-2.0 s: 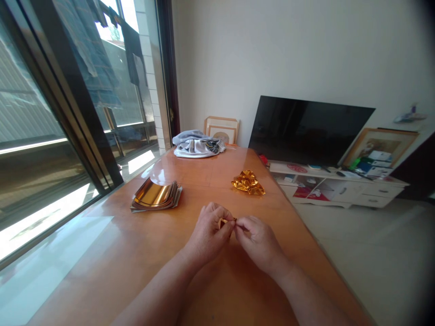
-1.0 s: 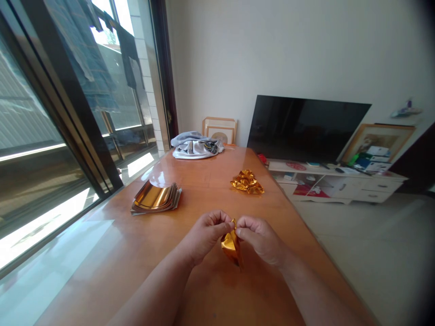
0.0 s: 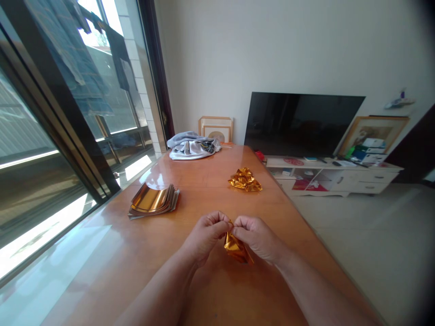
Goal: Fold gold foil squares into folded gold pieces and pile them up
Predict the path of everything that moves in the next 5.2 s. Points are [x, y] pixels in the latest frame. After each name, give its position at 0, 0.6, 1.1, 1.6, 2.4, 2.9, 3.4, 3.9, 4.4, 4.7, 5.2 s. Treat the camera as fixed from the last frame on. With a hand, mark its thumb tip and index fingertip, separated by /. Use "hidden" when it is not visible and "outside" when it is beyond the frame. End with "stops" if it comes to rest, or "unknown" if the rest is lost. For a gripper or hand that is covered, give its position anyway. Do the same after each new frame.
folded gold foil piece: [237, 245] [237, 245] [238, 245] [232, 233] [240, 235] [231, 216] [231, 219] [234, 227] [235, 232] [234, 236] [236, 238]
left hand: [232, 227]/[229, 228] [229, 223]/[229, 229] [232, 232]/[231, 227] [230, 217]/[225, 222] [235, 229]/[237, 236] [229, 215]/[229, 220] [234, 222]/[231, 215] [235, 220]/[229, 220] [237, 223]/[231, 223] [234, 221]/[229, 222] [234, 221]/[231, 222]
right hand: [230, 229]/[237, 236] [231, 230]/[238, 236] [233, 229]/[240, 234] [236, 221]/[239, 232] [239, 224]/[242, 233] [237, 215]/[230, 217] [236, 216]/[234, 223] [237, 225]/[242, 232] [238, 229]/[243, 235] [238, 227]/[241, 234] [238, 222]/[242, 232]

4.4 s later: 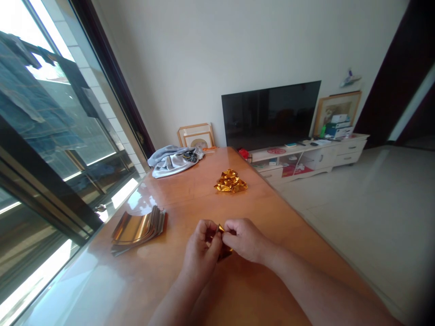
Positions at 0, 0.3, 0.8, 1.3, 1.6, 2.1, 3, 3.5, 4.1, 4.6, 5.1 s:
left hand: [222, 233]/[217, 234] [220, 231]/[215, 234] [219, 231]/[218, 233] [221, 233]/[220, 232] [221, 232]/[220, 232] [218, 229]/[216, 235] [218, 230]/[218, 237] [221, 233]/[219, 236] [219, 235]/[218, 239] [220, 237]/[223, 236] [222, 240]/[229, 239]
right hand: [226, 238]/[232, 243] [226, 236]/[229, 242] [225, 231]/[231, 239] [223, 229]/[230, 239] [222, 230]/[229, 240] [225, 231]/[231, 238] stops

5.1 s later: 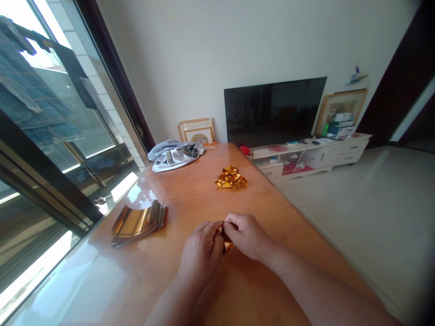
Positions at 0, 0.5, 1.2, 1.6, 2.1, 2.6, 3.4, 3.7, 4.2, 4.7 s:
folded gold foil piece: [226, 241] [228, 237] [221, 243] [225, 243] [224, 218] [219, 220] [222, 220] [220, 222] [217, 222] [216, 223]
left hand: [223, 236]/[230, 235] [222, 234]/[228, 239] [219, 231]/[218, 239] [224, 229]/[223, 238] [214, 228]/[211, 220] [215, 223]/[211, 215] [220, 226]/[215, 218] [217, 228]/[213, 220] [208, 224]/[208, 214] [206, 222]/[205, 217]
right hand: [227, 227]/[228, 235] [226, 220]/[230, 232] [222, 226]/[226, 233] [225, 221]/[230, 229] [236, 203]/[236, 209] [233, 206]/[232, 211] [233, 206]/[234, 212] [231, 207]/[231, 213] [230, 213]/[231, 215] [229, 215]/[231, 216]

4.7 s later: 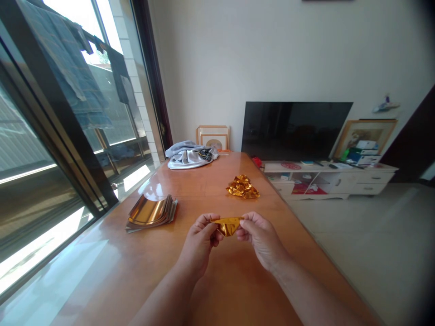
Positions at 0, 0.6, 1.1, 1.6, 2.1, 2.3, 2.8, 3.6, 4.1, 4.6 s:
left hand: [219, 223]/[218, 219] [223, 222]/[220, 219] [223, 224]/[220, 219] [221, 223]/[217, 221] [226, 226]/[222, 225] [227, 227]/[223, 225] [226, 231]/[225, 226] [222, 224]/[220, 215] stops
right hand: [242, 221]/[243, 223] [242, 219]/[244, 222] [240, 220]/[241, 221] [236, 228]/[238, 227] [238, 225]/[240, 225] [238, 225]/[240, 225] [239, 227]/[239, 226] [238, 222]/[234, 217] [237, 224]/[231, 214] [236, 224]/[230, 213]

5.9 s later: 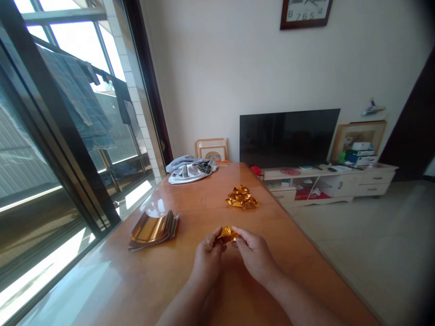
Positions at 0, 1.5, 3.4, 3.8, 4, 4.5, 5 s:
left hand: [226, 240]/[224, 227] [222, 240]/[220, 226] [224, 242]/[224, 235] [226, 241]/[224, 237] [227, 242]/[225, 238] [222, 236]/[223, 238] [217, 237]/[219, 240]
right hand: [236, 238]/[230, 227] [237, 238]/[235, 235] [240, 235]/[236, 233] stops

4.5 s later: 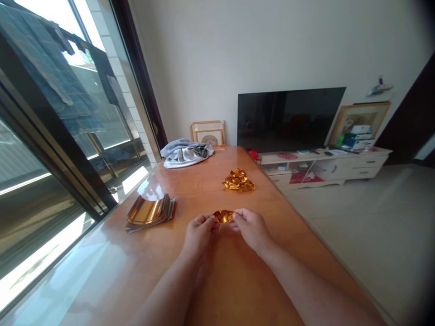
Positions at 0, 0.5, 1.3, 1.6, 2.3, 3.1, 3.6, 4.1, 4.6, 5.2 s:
left hand: [217, 217]/[218, 219] [212, 218]/[214, 221] [211, 217]/[212, 220] [214, 218]/[215, 221] [216, 214]/[214, 213] [218, 221]/[219, 216] [221, 226]/[224, 215] stops

